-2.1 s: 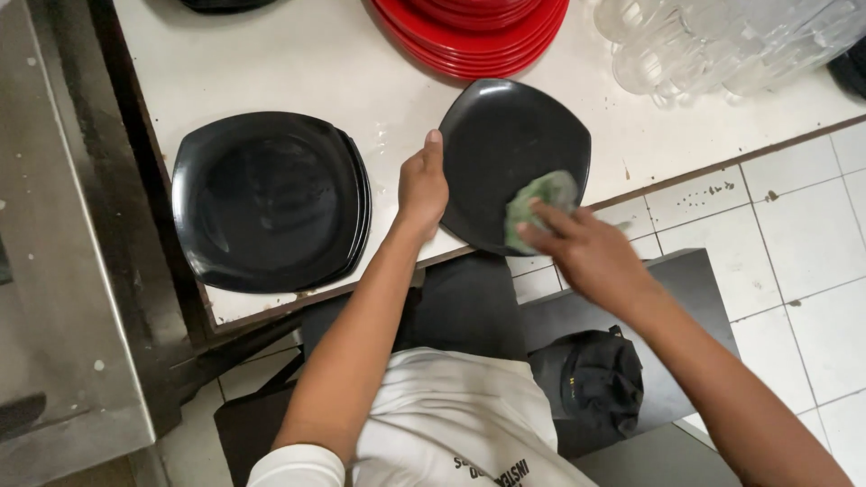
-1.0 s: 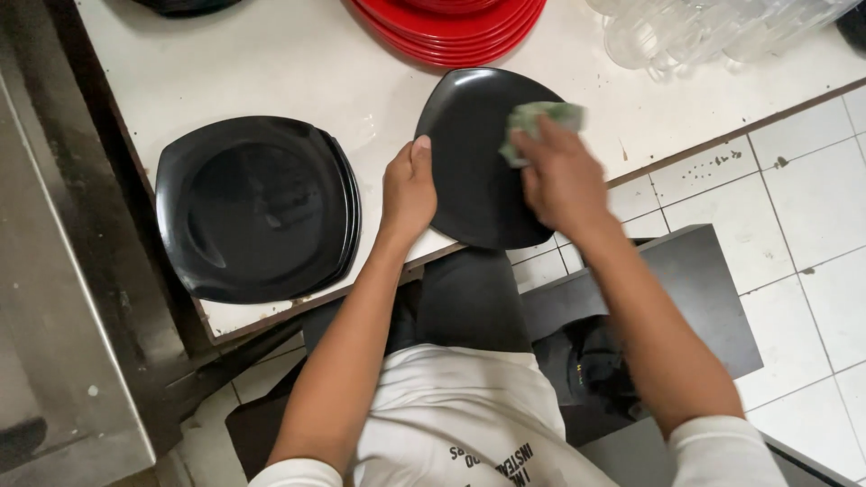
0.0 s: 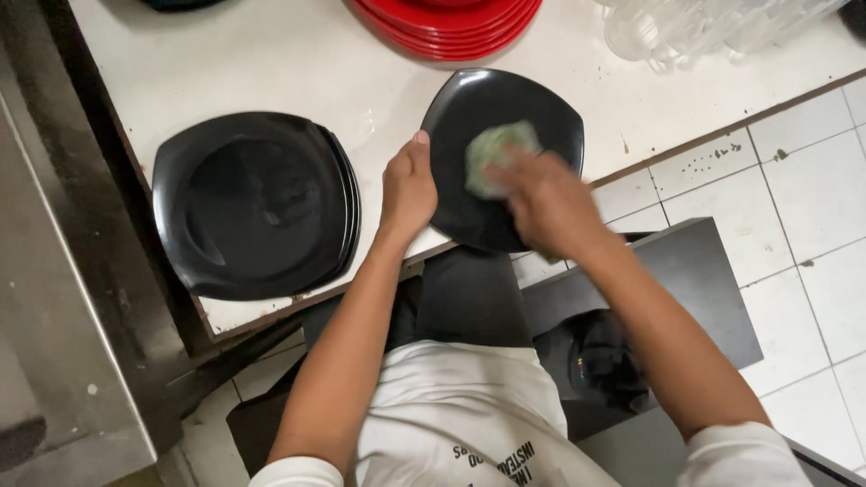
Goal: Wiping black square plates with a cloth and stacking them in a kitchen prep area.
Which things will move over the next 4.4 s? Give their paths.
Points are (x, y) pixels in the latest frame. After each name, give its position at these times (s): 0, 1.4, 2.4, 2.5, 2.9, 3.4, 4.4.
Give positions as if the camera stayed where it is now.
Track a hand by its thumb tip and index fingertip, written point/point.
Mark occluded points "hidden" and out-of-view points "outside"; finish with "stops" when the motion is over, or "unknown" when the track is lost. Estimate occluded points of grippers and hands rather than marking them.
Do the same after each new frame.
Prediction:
black square plate: (502, 161) (501, 159) (502, 158) (505, 153) (501, 153) (495, 143) (493, 143)
green-grey cloth: (501, 157) (453, 107) (454, 181) (457, 197) (513, 224) (449, 139) (436, 153)
left hand: (416, 140)/(435, 152) (408, 130)/(426, 176) (416, 138)/(436, 152) (416, 136)/(435, 150) (416, 130)/(443, 153) (403, 135)/(430, 161) (399, 128)/(450, 146)
right hand: (513, 194)/(487, 173) (476, 143)/(437, 111) (470, 228)/(427, 219) (486, 240)/(444, 233) (543, 260)/(503, 252) (445, 172)/(424, 154) (442, 190)/(414, 165)

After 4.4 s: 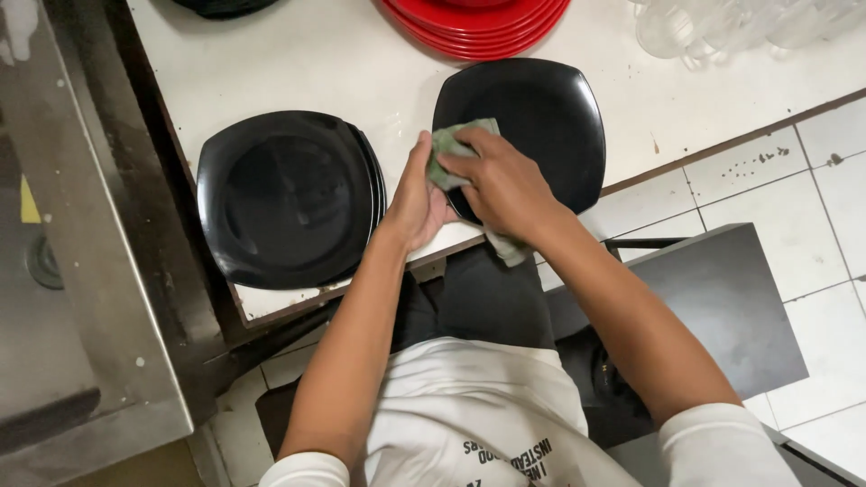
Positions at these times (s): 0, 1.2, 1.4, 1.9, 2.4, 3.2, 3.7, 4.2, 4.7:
black square plate: (518, 142) (534, 161) (535, 163) (529, 157) (530, 159) (530, 157) (521, 155) (533, 155) (537, 168)
green-grey cloth: (461, 152) (583, 109) (604, 159) (568, 214) (562, 88) (509, 185) (515, 129) (491, 188) (553, 75)
left hand: (426, 127)/(476, 145) (468, 210)/(477, 183) (471, 209)/(479, 178) (478, 164)/(478, 163) (478, 169)/(480, 162) (461, 154)/(469, 161) (439, 152)/(456, 162) (429, 150)/(470, 166) (464, 155)/(454, 197)
right hand: (467, 188)/(440, 164) (584, 137)/(567, 106) (601, 192)/(584, 162) (567, 235)/(553, 205) (560, 127)/(541, 90) (520, 230)/(494, 204) (512, 171)/(492, 145) (509, 222)/(477, 214) (553, 110)/(541, 67)

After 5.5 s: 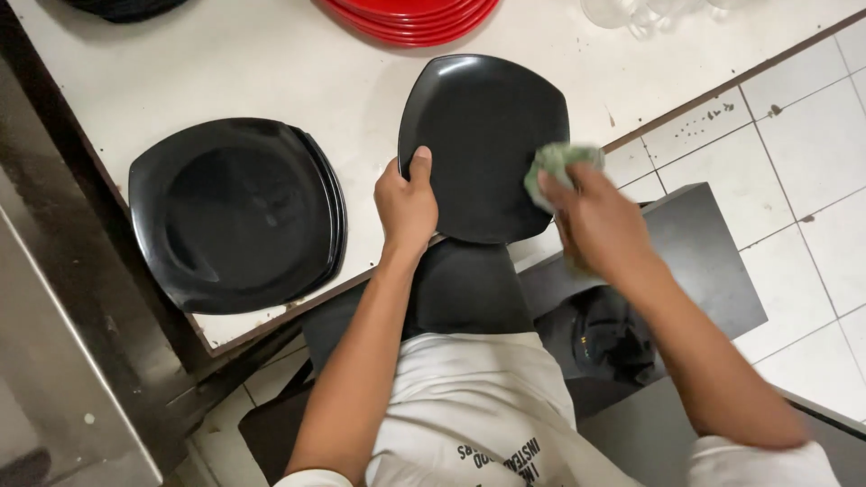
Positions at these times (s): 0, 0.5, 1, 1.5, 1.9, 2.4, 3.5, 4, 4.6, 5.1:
black square plate: (483, 149) (474, 138) (478, 145) (471, 136) (508, 102) (516, 118) (491, 141) (479, 149) (497, 157) (489, 145)
green-grey cloth: (562, 173) (462, 227) (459, 200) (536, 94) (666, 166) (602, 226) (603, 144) (420, 97) (465, 211) (468, 75)
left hand: (417, 152)/(429, 167) (406, 149)/(417, 165) (407, 153)/(419, 166) (413, 152)/(425, 152) (399, 117)/(424, 119) (386, 112)/(430, 107) (390, 117)/(415, 108) (365, 112)/(415, 117) (397, 116)/(425, 135) (389, 121)/(417, 131)
right hand: (561, 215)/(538, 182) (475, 265)/(447, 235) (464, 239)/(438, 217) (552, 123)/(530, 94) (690, 129)/(680, 98) (599, 153)/(598, 123) (600, 102)/(593, 84) (435, 156)/(397, 123) (485, 248)/(454, 247) (469, 114)/(451, 91)

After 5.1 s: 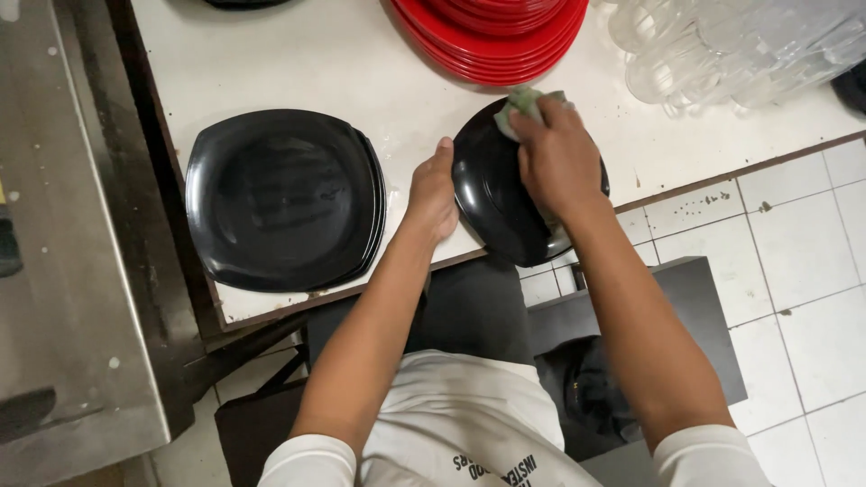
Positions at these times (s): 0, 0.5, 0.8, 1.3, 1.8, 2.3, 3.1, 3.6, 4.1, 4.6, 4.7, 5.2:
green-grey cloth: (528, 114) (549, 154) (509, 134) (506, 163) (520, 127) (498, 124) (514, 100) (594, 218) (528, 226) (586, 187) (568, 202) (588, 196)
left hand: (443, 140)/(465, 154) (441, 135)/(465, 152) (441, 135)/(460, 150) (454, 143)/(468, 158) (451, 143)/(460, 165) (457, 154)/(473, 164) (457, 160)/(468, 190) (439, 160)/(456, 182) (443, 159)/(456, 183) (443, 164)/(456, 188) stops
right hand: (521, 147)/(508, 125) (548, 197)/(527, 173) (507, 172)/(491, 158) (506, 202)/(493, 188) (502, 166)/(501, 146) (498, 144)/(494, 125) (491, 134)/(489, 118) (577, 233)/(579, 202) (522, 263)/(513, 235) (571, 230)/(571, 229) (547, 244)/(549, 244) (583, 225)/(573, 209)

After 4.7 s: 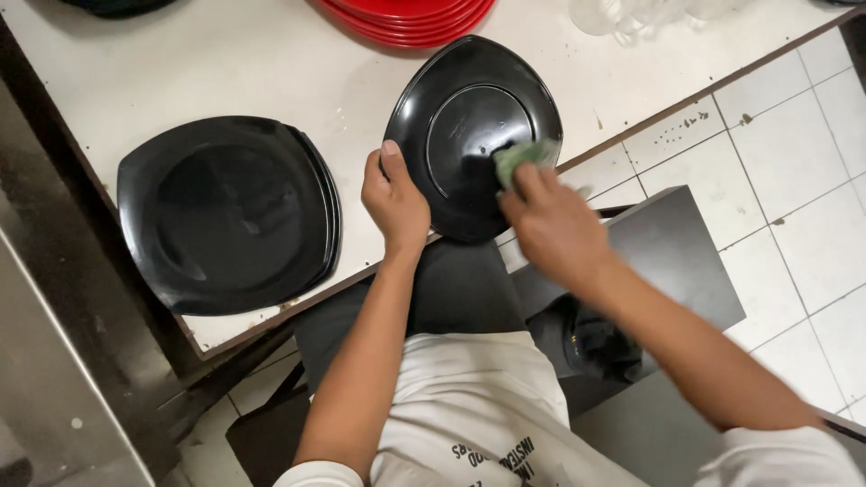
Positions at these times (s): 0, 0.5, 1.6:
black square plate: (474, 138) (474, 132) outside
green-grey cloth: (525, 164) (546, 153) (549, 242)
left hand: (384, 147)/(407, 172) (386, 148)/(406, 173) outside
right hand: (511, 212)/(513, 211) (545, 184)/(532, 169) (590, 215)/(542, 204)

